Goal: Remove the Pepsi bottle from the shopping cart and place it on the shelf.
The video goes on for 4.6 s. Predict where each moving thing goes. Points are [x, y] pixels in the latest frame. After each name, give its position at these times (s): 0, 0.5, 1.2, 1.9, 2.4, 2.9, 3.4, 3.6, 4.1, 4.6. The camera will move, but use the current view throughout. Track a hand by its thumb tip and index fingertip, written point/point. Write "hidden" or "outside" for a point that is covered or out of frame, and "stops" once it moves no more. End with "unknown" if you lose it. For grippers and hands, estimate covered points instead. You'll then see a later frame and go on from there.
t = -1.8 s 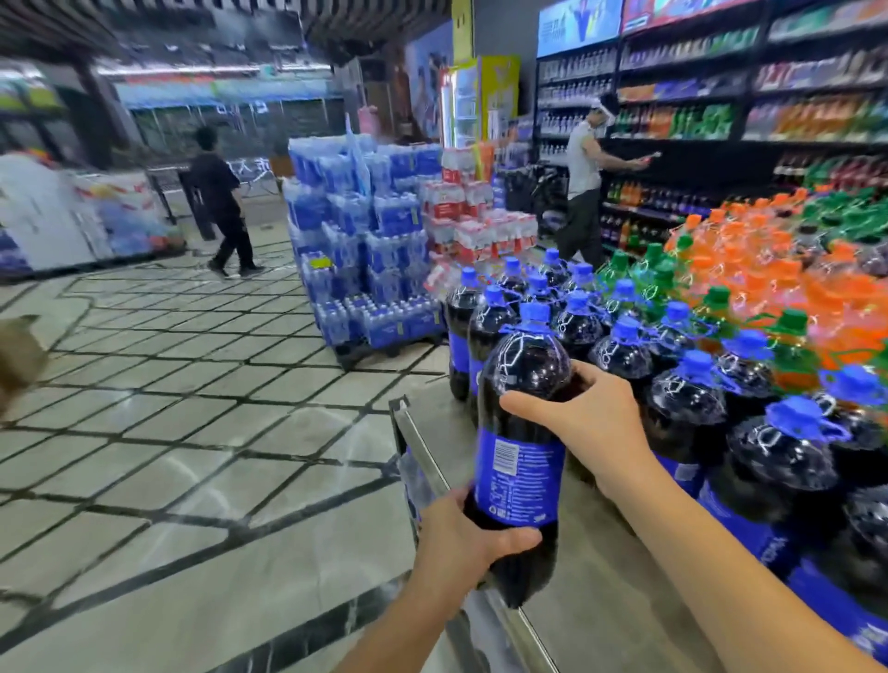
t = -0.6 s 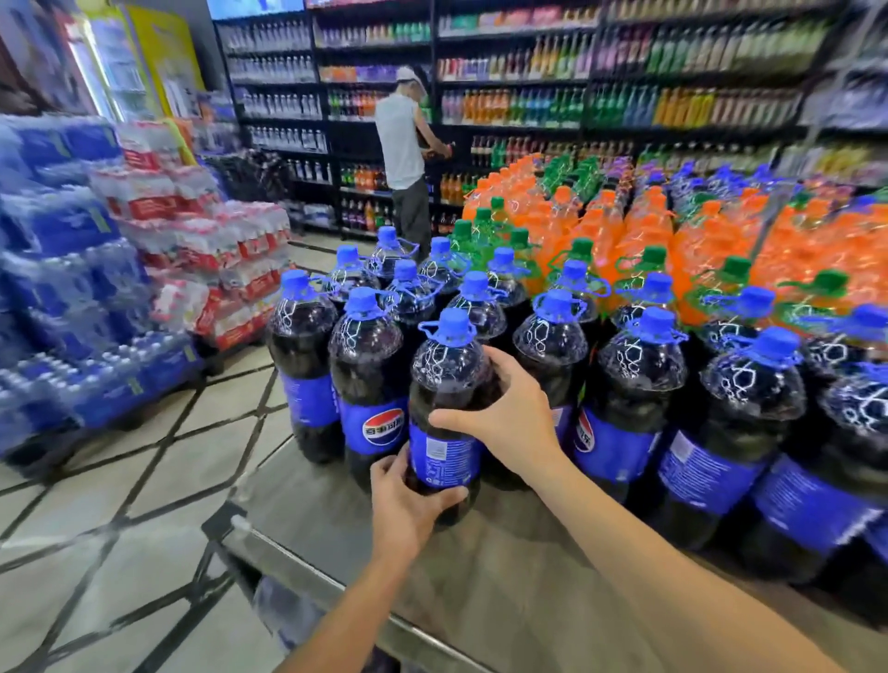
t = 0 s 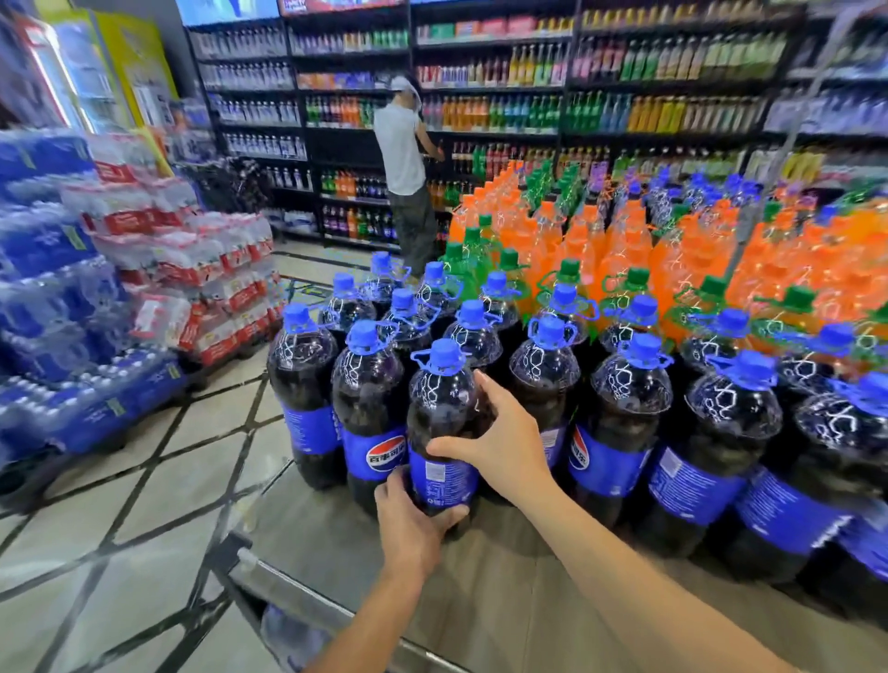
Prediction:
left hand: [471, 513]/[421, 468] [451, 533]/[418, 496] outside unknown
right hand: [423, 447]/[475, 368] [448, 456]/[487, 376] outside unknown

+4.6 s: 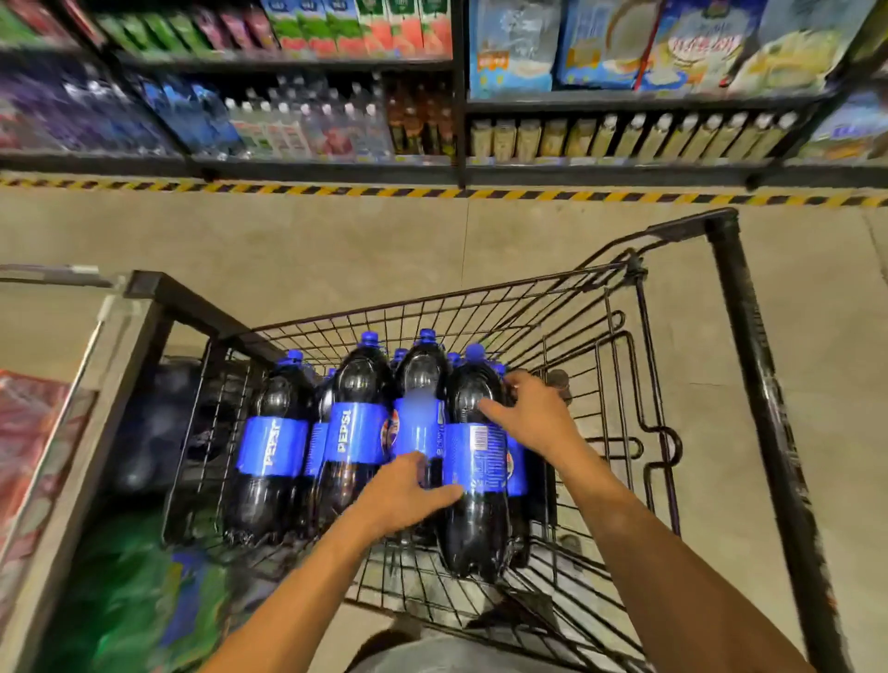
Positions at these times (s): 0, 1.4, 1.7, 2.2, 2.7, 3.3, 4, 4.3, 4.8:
large Pepsi bottle with blue cap: [476, 465] [453, 453] [384, 465] outside hidden hidden hidden hidden hidden
left hand: [466, 495]/[432, 478] [489, 521]/[449, 504] [428, 546]/[394, 524] outside outside unknown
right hand: [478, 408]/[499, 394] [421, 407]/[447, 388] [334, 427]/[365, 385] outside unknown

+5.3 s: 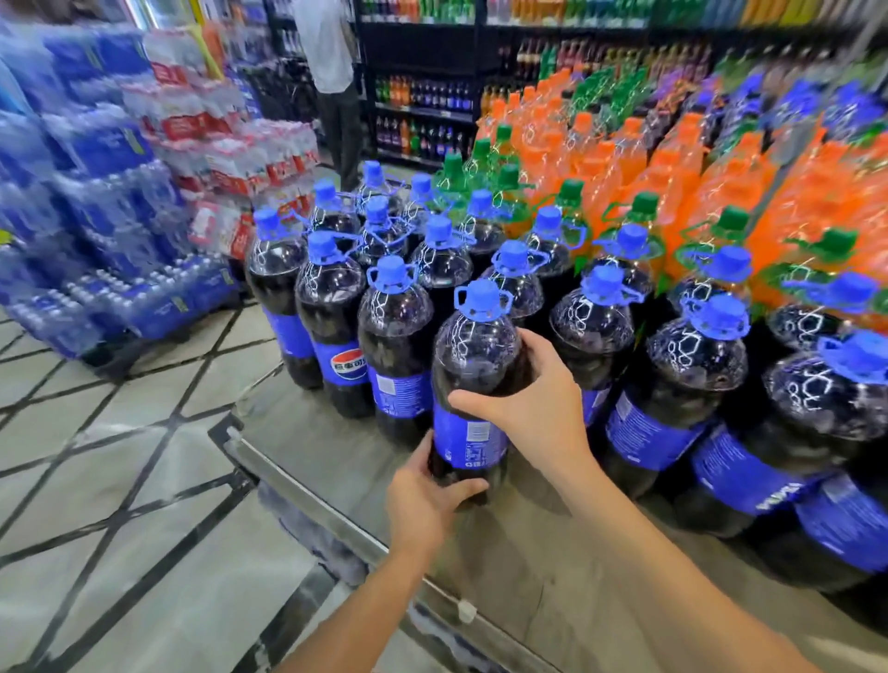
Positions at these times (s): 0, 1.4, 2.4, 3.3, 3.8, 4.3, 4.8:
left hand: [488, 488]/[452, 434] [424, 475]/[425, 439] outside unknown
right hand: [450, 399]/[504, 330] [429, 402]/[497, 363] unknown

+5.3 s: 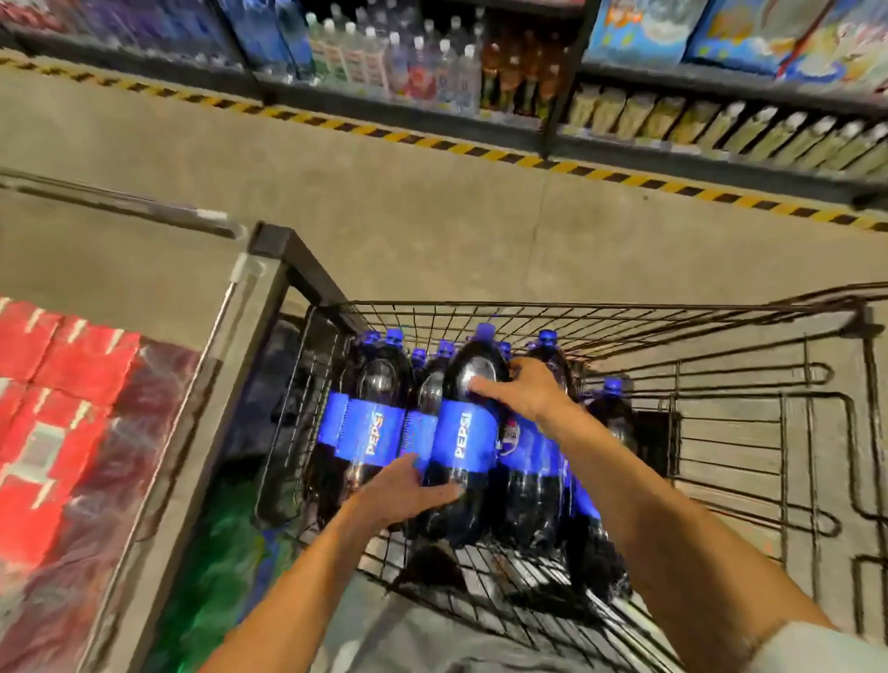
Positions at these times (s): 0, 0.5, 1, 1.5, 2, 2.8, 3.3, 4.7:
large Pepsi bottle with blue cap: [466, 437] [468, 438] [456, 442] [473, 415] [460, 476] hidden hidden hidden
left hand: [457, 496]/[447, 468] [471, 492]/[460, 461] [472, 497]/[448, 470] [504, 490]/[462, 471] [524, 580]/[466, 546] outside unknown
right hand: [466, 395]/[489, 393] [444, 372]/[492, 370] [434, 373]/[472, 368] [461, 362]/[479, 348] [420, 448]/[453, 368] unknown

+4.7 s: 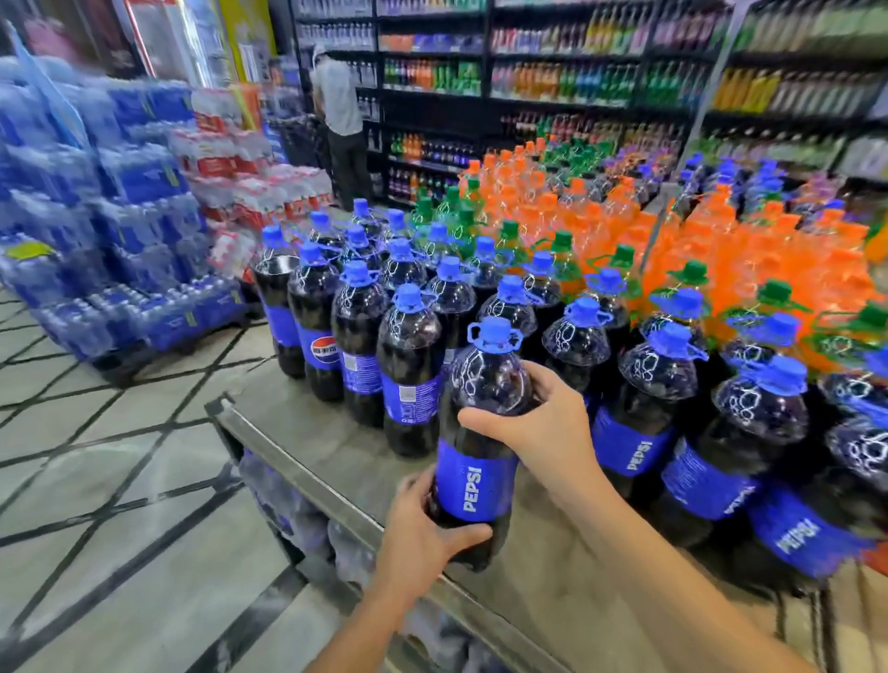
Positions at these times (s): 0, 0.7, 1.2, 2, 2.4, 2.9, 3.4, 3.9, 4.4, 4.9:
large Pepsi bottle with blue cap: [480, 451] [471, 403] [469, 400] [476, 414] stops
left hand: [492, 534]/[459, 468] [475, 471]/[444, 419] [475, 467]/[439, 421] [477, 493]/[480, 464] [608, 551]/[616, 516] outside unknown
right hand: [461, 418]/[499, 370] [447, 389]/[498, 345] [445, 392]/[499, 338] [561, 499]/[572, 474] [683, 602]/[709, 579] outside unknown

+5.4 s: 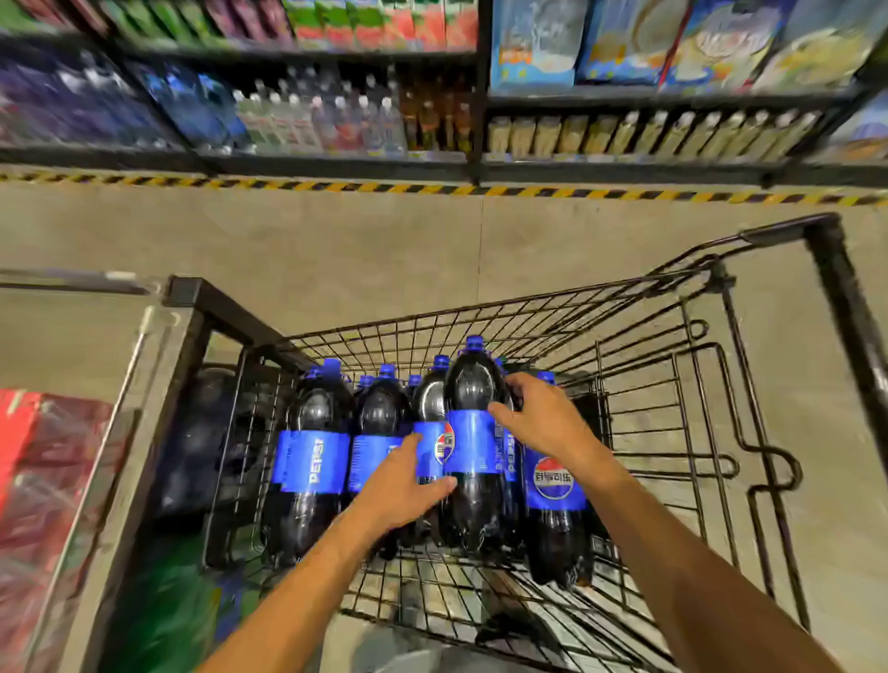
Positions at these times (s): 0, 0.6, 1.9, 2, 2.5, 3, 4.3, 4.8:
large Pepsi bottle with blue cap: [473, 447] [474, 448] [193, 552] outside hidden hidden hidden hidden
left hand: [462, 486]/[432, 446] [494, 499]/[472, 477] outside/[217, 666] outside outside unknown
right hand: [491, 410]/[502, 390] [458, 385]/[473, 387] outside/[52, 574] outside unknown

